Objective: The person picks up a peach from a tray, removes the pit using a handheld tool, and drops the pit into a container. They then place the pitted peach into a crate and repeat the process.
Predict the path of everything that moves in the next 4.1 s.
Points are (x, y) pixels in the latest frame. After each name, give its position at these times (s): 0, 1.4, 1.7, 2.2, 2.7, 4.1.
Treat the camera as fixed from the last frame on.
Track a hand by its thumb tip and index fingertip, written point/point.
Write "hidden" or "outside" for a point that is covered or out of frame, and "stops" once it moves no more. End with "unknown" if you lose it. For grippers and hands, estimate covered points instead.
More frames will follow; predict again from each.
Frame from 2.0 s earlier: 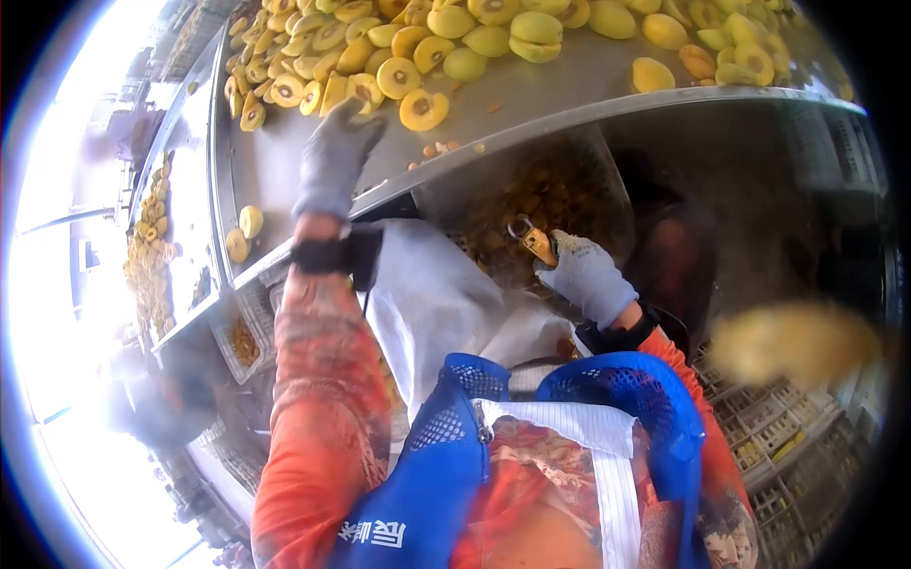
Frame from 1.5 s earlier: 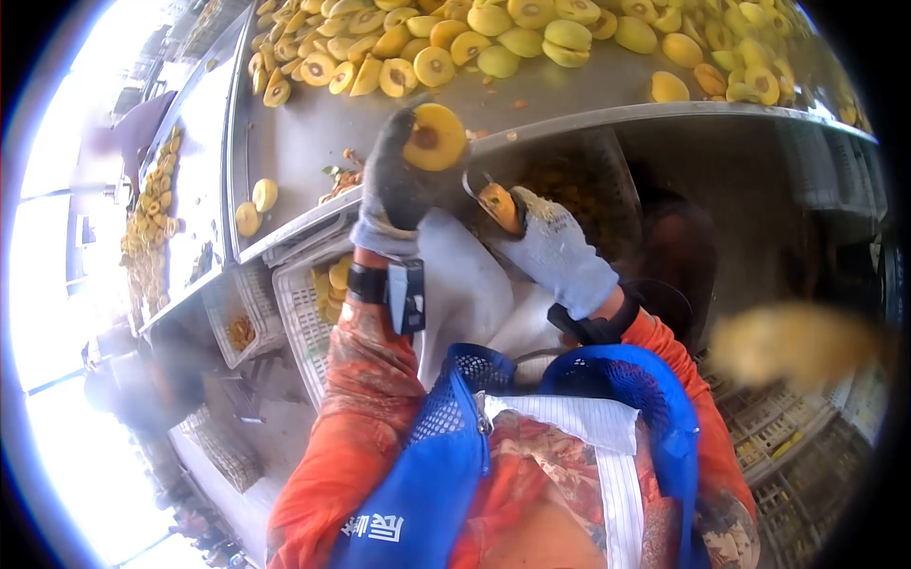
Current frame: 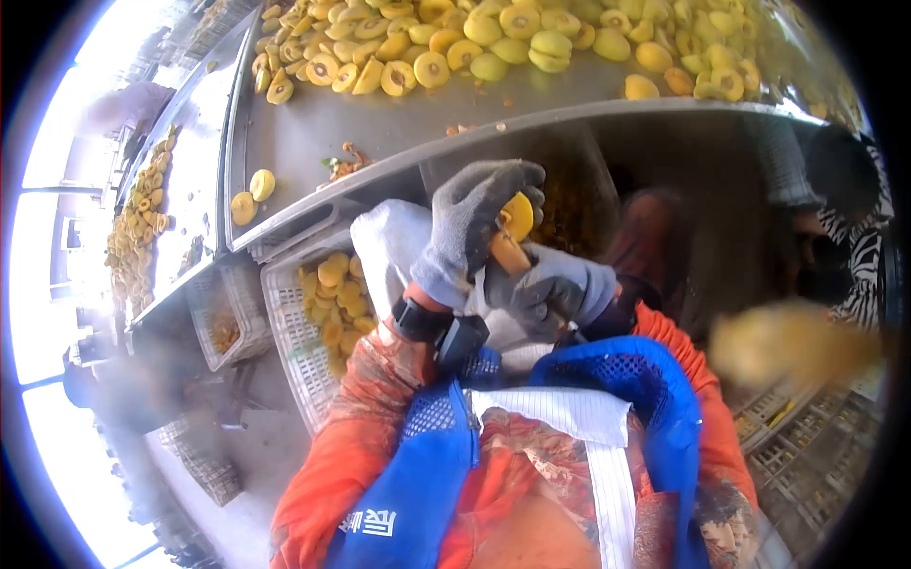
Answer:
wooden-handled pitting tool: (507, 250) (483, 26) (510, 5) (640, 131) (520, 154) (503, 231)
large yellow peach half: hidden (504, 90) (482, 74) stops
left hand: (512, 180)/(524, 170) (416, 65)/(412, 59) (387, 93)/(377, 80) (402, 96)/(398, 85) (417, 95)/(407, 78) (487, 173)/(490, 153)
right hand: (511, 293)/(506, 297) (487, 32)/(486, 24) (505, 25)/(511, 4) (612, 147)/(615, 119) (511, 174)/(512, 151) (498, 278)/(494, 274)

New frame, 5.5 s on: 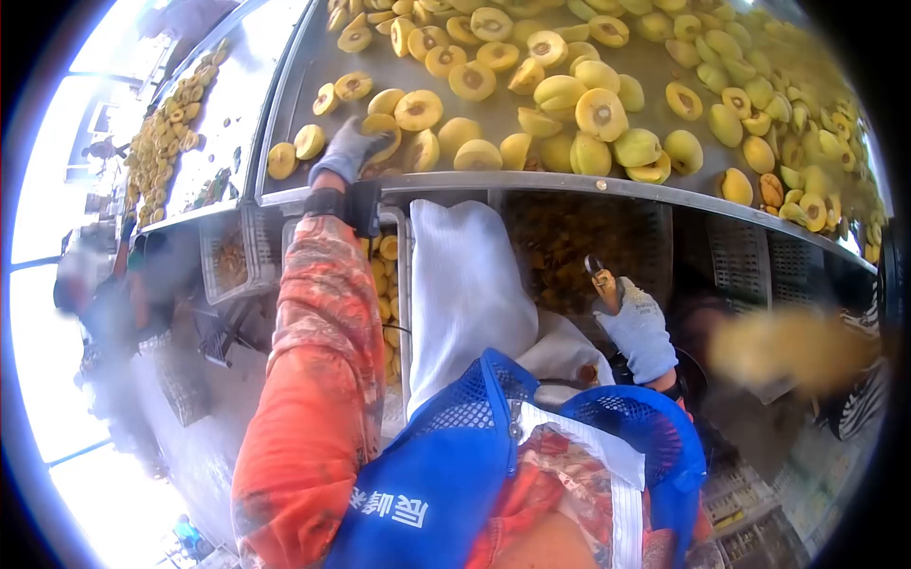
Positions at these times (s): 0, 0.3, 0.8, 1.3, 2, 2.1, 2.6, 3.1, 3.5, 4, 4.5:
wooden-handled pitting tool: (604, 283) (563, 271) (567, 255) (562, 291) (575, 283) (588, 278) (583, 304) (610, 306) (626, 329) (612, 347) (607, 347)
yellow peach half: (379, 135) (379, 128) (523, 234) (572, 278) (592, 275) (598, 270) (605, 278) (622, 246) (637, 271) (625, 330) (560, 253)
left hand: (383, 137)/(355, 118) (391, 123)/(374, 103) (522, 233)/(524, 204) (565, 272)/(555, 215) (590, 279)/(573, 203) (590, 276)/(573, 199) (604, 282)/(591, 211) (632, 244)/(636, 200) (640, 273)/(659, 245) (645, 315)/(661, 296) (557, 247)/(550, 205)
right hand: (594, 308)/(609, 291) (549, 293)/(563, 265) (547, 284)/(572, 253) (531, 317)/(550, 295) (555, 304)/(572, 285) (556, 301)/(577, 278) (552, 336)/(557, 308) (583, 350)/(576, 337) (608, 375)/(596, 360) (588, 390)/(599, 385) (590, 402)/(581, 387)

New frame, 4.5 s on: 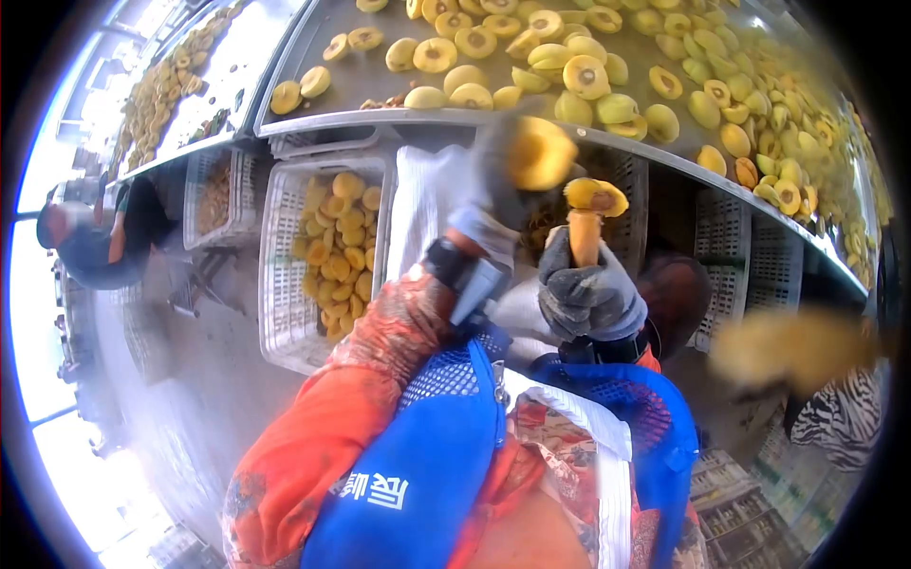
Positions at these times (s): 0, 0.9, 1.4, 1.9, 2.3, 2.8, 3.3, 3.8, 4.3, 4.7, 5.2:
wooden-handled pitting tool: (584, 233) (546, 186) (547, 185) (571, 210) (583, 228) (594, 223) (575, 218) (547, 169) (551, 193) (573, 191) (576, 188)
yellow peach half: (426, 100) (442, 83) (557, 143) (579, 168) (588, 192) (367, 172) hidden hidden hidden hidden hidden
yellow peach half: (471, 97) (471, 97) (471, 97) (471, 97) (471, 97) (471, 97) (475, 98) (535, 132) (571, 149) (605, 152) (596, 152)
left hand: (537, 145)/(533, 118) (419, 50)/(459, 56) (559, 146)/(558, 99) (582, 153)/(587, 137) (591, 192)/(610, 160) (378, 125)/(371, 106) (479, 88)/(482, 79) (523, 116)/(535, 105) (551, 136)/(567, 108) (590, 147)/(609, 117) (566, 153)/(590, 121)
right hand: (569, 288)/(559, 279) (536, 206)/(547, 192) (519, 198)/(537, 186) (540, 241)/(534, 235) (572, 268)/(558, 263) (591, 253)/(586, 247) (569, 233)/(578, 227) (532, 187)/(556, 171) (533, 208)/(548, 196) (552, 202)/(563, 193) (561, 203)/(574, 189)

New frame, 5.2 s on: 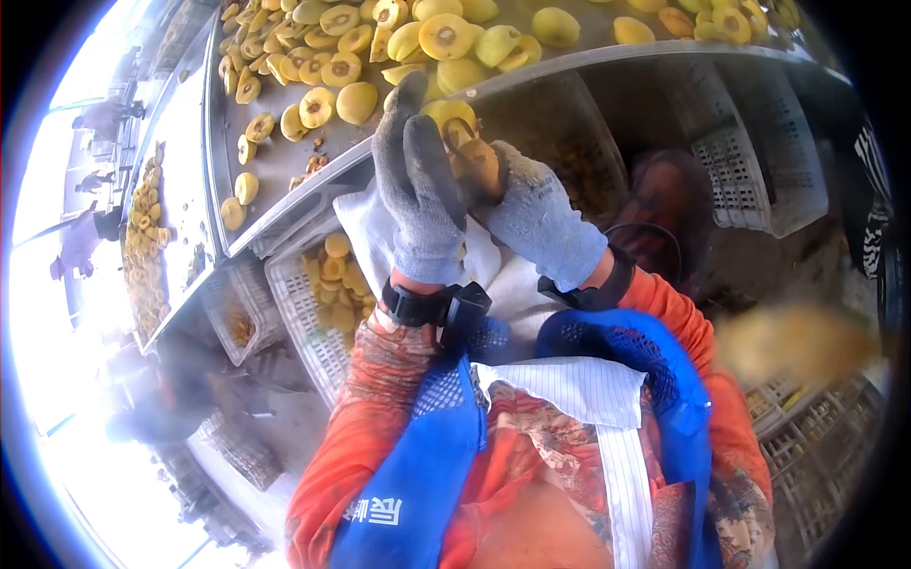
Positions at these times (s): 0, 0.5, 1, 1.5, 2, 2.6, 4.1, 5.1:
wooden-handled pitting tool: (477, 162) (488, 178) (486, 196) (523, 149) (524, 144) (493, 200) (518, 217) (545, 163)
yellow peach half: (451, 125) (474, 145) (482, 153) (485, 153) (500, 197) (465, 184) (514, 187) hidden
large yellow peach half: (446, 37) (446, 37) (446, 37) (446, 37) (446, 37) (446, 37) (446, 37) (444, 6)
left hand: (430, 144)/(419, 103) (450, 138)/(446, 107) (456, 142)/(450, 117) (457, 139)/(462, 119) (523, 201)/(504, 158) (472, 168)/(467, 134) (523, 161)/(546, 144) (454, 31)/outside
right hand: (469, 188)/(476, 164) (486, 201)/(483, 183) (463, 228)/(462, 209) (500, 185)/(500, 166) (513, 167)/(532, 155) (486, 226)/(505, 202) (522, 264)/(510, 258) (544, 182)/(555, 174)

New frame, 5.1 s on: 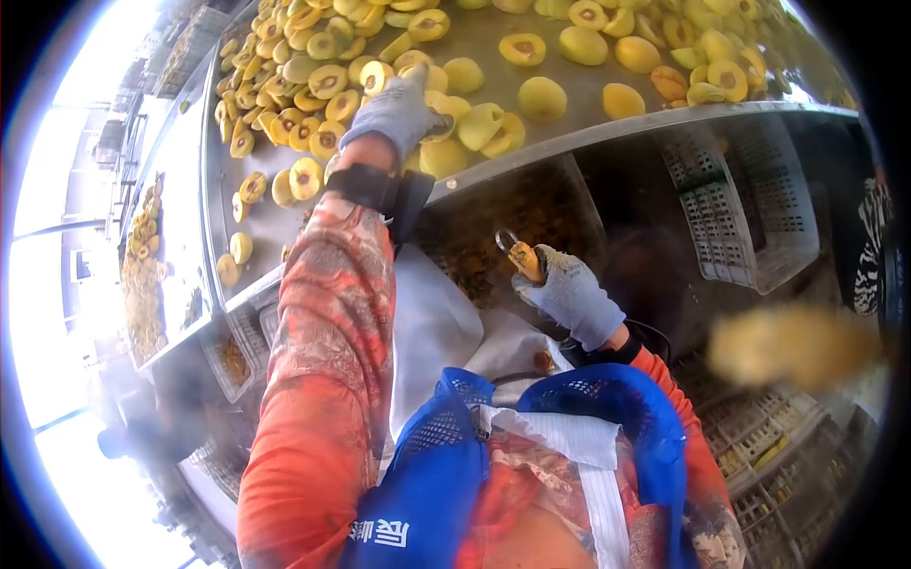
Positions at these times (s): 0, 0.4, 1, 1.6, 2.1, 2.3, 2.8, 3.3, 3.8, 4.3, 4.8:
wooden-handled pitting tool: (522, 257) (452, 234) (460, 290) (478, 282) (473, 320) (478, 344) (458, 329) (421, 315) (441, 295) (485, 266) (414, 250)
large yellow peach half: (427, 83) (385, 200) (412, 304) (438, 277) (452, 301) (470, 319) (454, 295) (412, 286) (328, 284) hidden hidden
yellow peach half: (342, 180) (342, 180) (342, 180) (342, 180) (342, 180) (342, 180) (342, 180) (342, 180) (342, 180) (351, 169) (374, 238)
left hand: (436, 114)/(415, 69) (391, 183)/(379, 148) (388, 274)/(400, 233) (445, 275)/(427, 235) (453, 271)/(452, 238) (472, 284)/(487, 257) (455, 265)/(469, 240) (394, 253)/(406, 225) (327, 271)/(329, 246) (360, 166)/(339, 146) (400, 267)/(357, 201)
right hand: (519, 279)/(533, 266) (452, 261)/(469, 238) (434, 325)/(437, 297) (471, 310)/(486, 284) (455, 360)/(456, 345) (470, 386)/(468, 378) (469, 371)/(461, 367) (426, 353)/(429, 353) (451, 349)/(444, 346) (480, 291)/(488, 276) (410, 276)/(425, 253)

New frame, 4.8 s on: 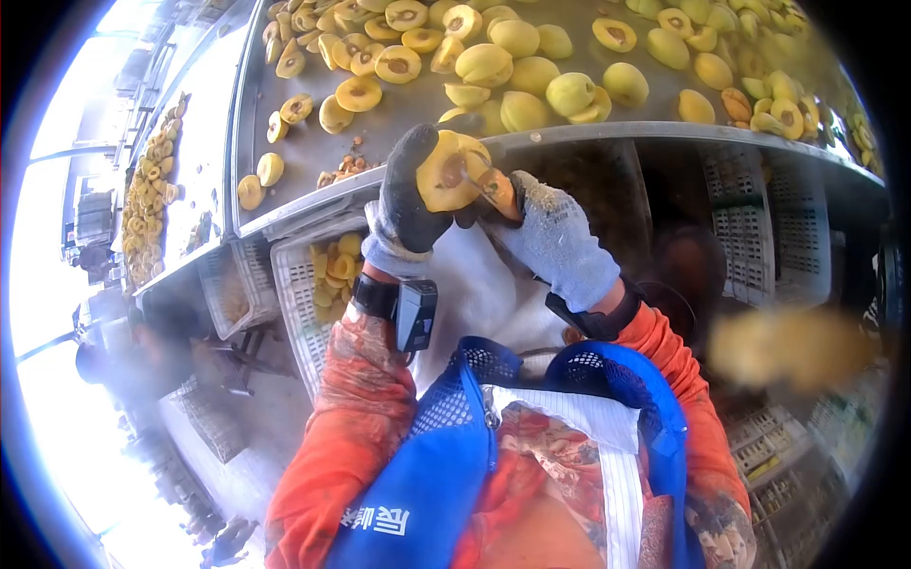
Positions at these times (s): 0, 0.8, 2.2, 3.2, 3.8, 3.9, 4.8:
wooden-handled pitting tool: (497, 191) (554, 207) (554, 230) (517, 226) (536, 223) (526, 235) (513, 258)
yellow peach half: (453, 171) (539, 181) hidden hidden hidden hidden hidden
yellow peach half: (455, 118) (455, 118) (405, 113) (505, 190) (523, 192) (518, 193) (509, 208)
left hand: (476, 206)/(447, 126) (517, 163)/(522, 139) (410, 106)/(411, 88) (497, 173)/(500, 136) (516, 178)/(524, 141) (512, 183)/(510, 144) (514, 181)/(525, 166)
right hand: (488, 217)/(506, 197) (526, 248)/(523, 227) (544, 251)/(558, 238) (494, 252)/(506, 228) (504, 263)/(508, 248) (500, 273)/(501, 256) (501, 303)/(501, 301)

